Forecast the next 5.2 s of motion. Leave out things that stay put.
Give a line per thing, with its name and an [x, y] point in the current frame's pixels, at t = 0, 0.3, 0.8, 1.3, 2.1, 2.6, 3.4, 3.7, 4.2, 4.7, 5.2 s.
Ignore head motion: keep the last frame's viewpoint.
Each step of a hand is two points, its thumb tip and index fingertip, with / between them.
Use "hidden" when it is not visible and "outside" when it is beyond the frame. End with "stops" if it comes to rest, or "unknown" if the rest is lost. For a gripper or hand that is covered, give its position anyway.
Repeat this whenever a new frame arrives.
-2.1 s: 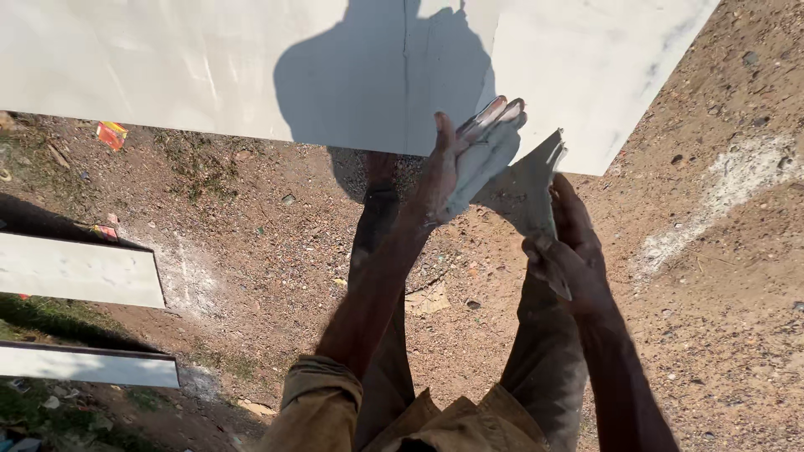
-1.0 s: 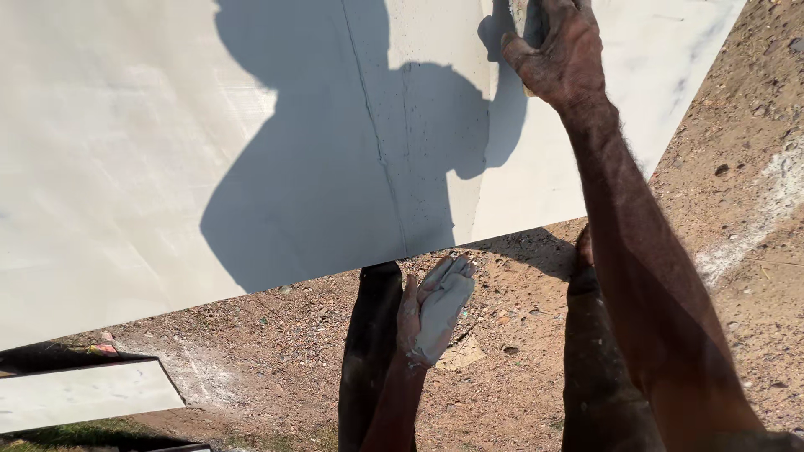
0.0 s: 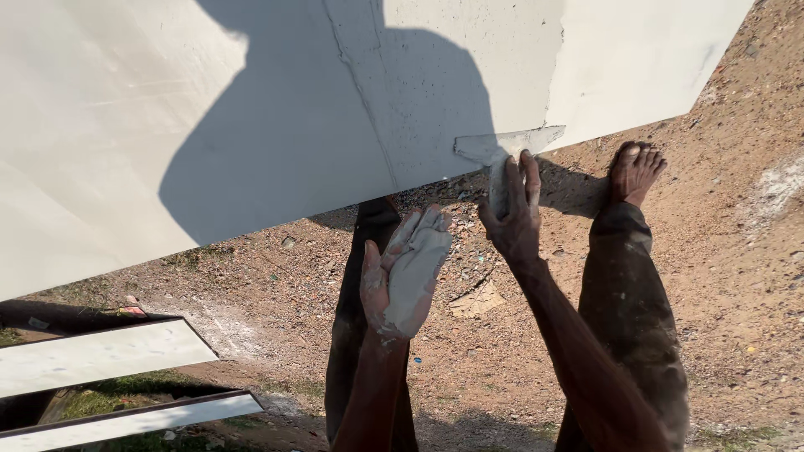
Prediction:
wide T-shaped putty scraper: [505, 159] [490, 193] [574, 277] outside outside [553, 134] [517, 252] [503, 160] outside outside [431, 131]
left hand: [365, 240]/[418, 212] [362, 231]/[410, 202] [499, 169]/[545, 147] [479, 227]/[485, 202] [484, 225]/[494, 204] [467, 239]/[474, 220] [439, 181]/[494, 145] [315, 167]/[388, 119] [353, 252]/[403, 224] [355, 255]/[405, 229] [345, 283]/[396, 258]
right hand: [479, 192]/[511, 151] [477, 220]/[496, 180] [623, 283]/[554, 257] outside outside [529, 174]/[561, 131] [526, 313]/[530, 255] [510, 215]/[515, 154] outside outside [436, 187]/[444, 129]

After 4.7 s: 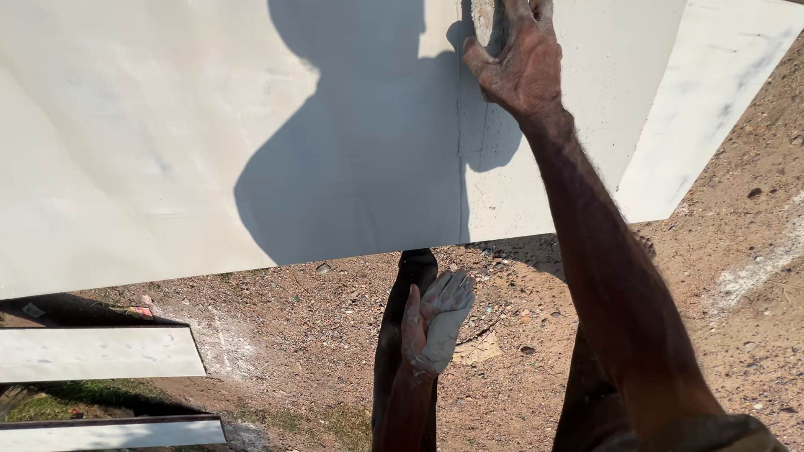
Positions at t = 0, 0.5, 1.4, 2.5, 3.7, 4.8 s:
wide T-shaped putty scraper: [487, 15] [485, 203] [651, 311] [734, 113] [625, 145] [581, 303]
left hand: [412, 287]/[449, 273] [397, 309]/[436, 295] [597, 232]/[671, 214] [536, 254]/[560, 242] [537, 276]/[556, 267] [525, 254]/[559, 231]
right hand: [475, 50]/outside [483, 244]/[494, 203] [659, 377]/[683, 320] [729, 168]/[726, 111] [611, 190]/[636, 148] [588, 350]/[591, 307]

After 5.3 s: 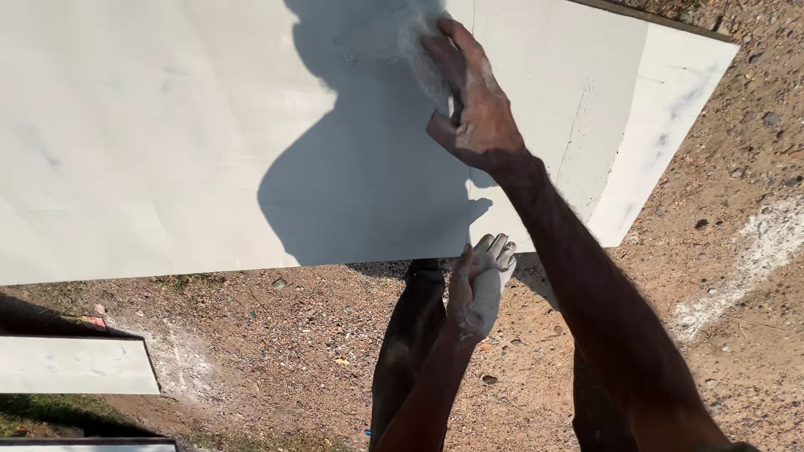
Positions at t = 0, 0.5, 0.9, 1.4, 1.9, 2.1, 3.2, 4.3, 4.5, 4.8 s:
wide T-shaped putty scraper: [412, 40] [455, 33] [713, 128] [606, 250] [489, 28] [490, 36] [532, 308] [659, 350] [696, 393] [684, 111]
left hand: [466, 245]/[492, 234] [463, 245]/[490, 235] [452, 249]/[478, 230] [448, 238]/[495, 228] [446, 234]/[483, 222] [444, 236]/[481, 224] [438, 287]/[445, 259] [603, 263]/[671, 277] [589, 298]/[598, 287] [510, 276]/[526, 264]
right hand: [442, 120]/[436, 51] [480, 109]/[477, 42] [681, 188]/[701, 145] [620, 277]/[605, 249] [478, 87]/[510, 19] [479, 84]/[512, 17] [543, 349]/[534, 305] [700, 396]/[653, 345] [778, 428]/[678, 398] [670, 174]/[688, 122]

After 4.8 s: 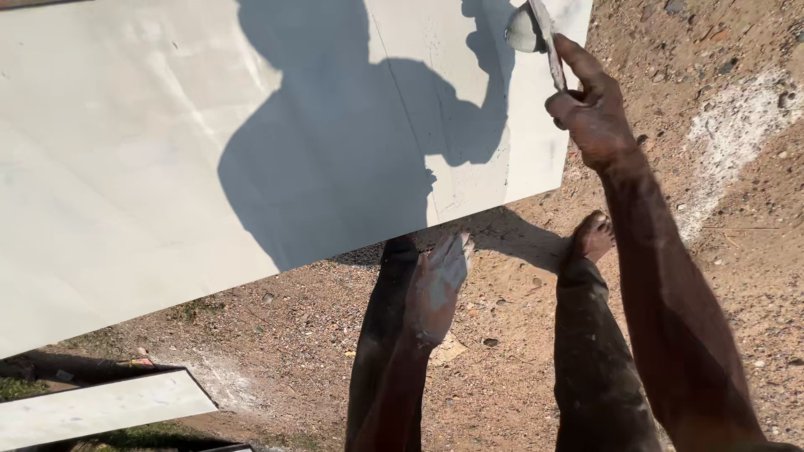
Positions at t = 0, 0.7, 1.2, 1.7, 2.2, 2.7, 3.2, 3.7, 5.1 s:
wide T-shaped putty scraper: [545, 31] [520, 33] [522, 133] [486, 236] [475, 295] [462, 58] [420, 38] [424, 46] [569, 277]
left hand: [423, 250]/[453, 231] [433, 259]/[460, 245] [425, 266]/[454, 248] [410, 254]/[422, 244] [422, 248]/[461, 223] [405, 228]/[441, 209] [402, 226]/[438, 207] [400, 231]/[437, 215] [506, 201]/[558, 170]
right hand: [552, 104]/[555, 41] [496, 23]/[496, 31] [518, 175]/[533, 128] [480, 262]/[491, 223] [487, 348]/[487, 300] [472, 126]/[487, 77] [410, 49]/[415, 9] [400, 54]/[417, 26] [586, 346]/[596, 285]

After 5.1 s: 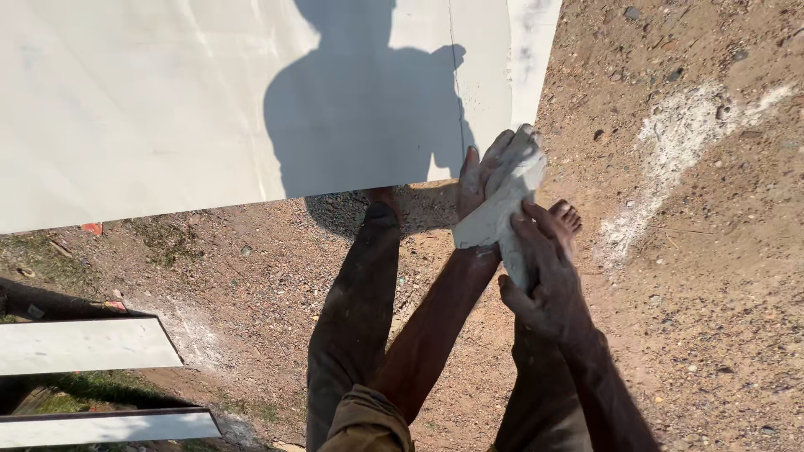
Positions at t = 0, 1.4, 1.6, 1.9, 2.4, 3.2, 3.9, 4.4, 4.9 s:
wide T-shaped putty scraper: [505, 220] hidden [522, 22] [522, 32] [500, 159] [483, 259] [520, 34] [511, 92] [511, 87]
left hand: [463, 152]/[512, 133] [411, 190]/[447, 192] [412, 188]/[448, 192] [404, 186]/[438, 188] [393, 186]/[428, 191] [435, 219]/[471, 219] [430, 168]/[444, 168] [431, 177]/[454, 177] [439, 176]/[459, 176]

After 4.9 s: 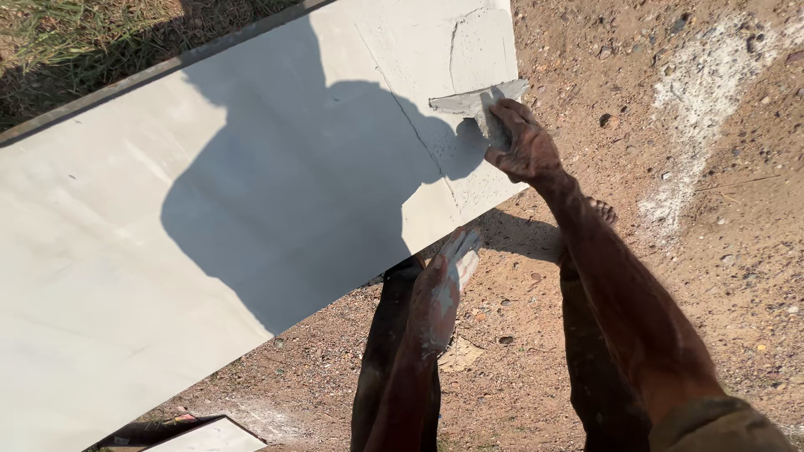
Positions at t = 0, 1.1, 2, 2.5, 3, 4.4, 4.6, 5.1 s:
wide T-shaped putty scraper: [484, 107] hidden [464, 12] [477, 71] [477, 84] [490, 175] [494, 197] [509, 240]
left hand: [440, 261]/[462, 233] [431, 260]/[454, 234] [441, 260]/[464, 234] [445, 258]/[467, 233] [440, 264]/[461, 237] [455, 282]/[468, 254] [458, 284]/[468, 255] [424, 258]/[440, 243]

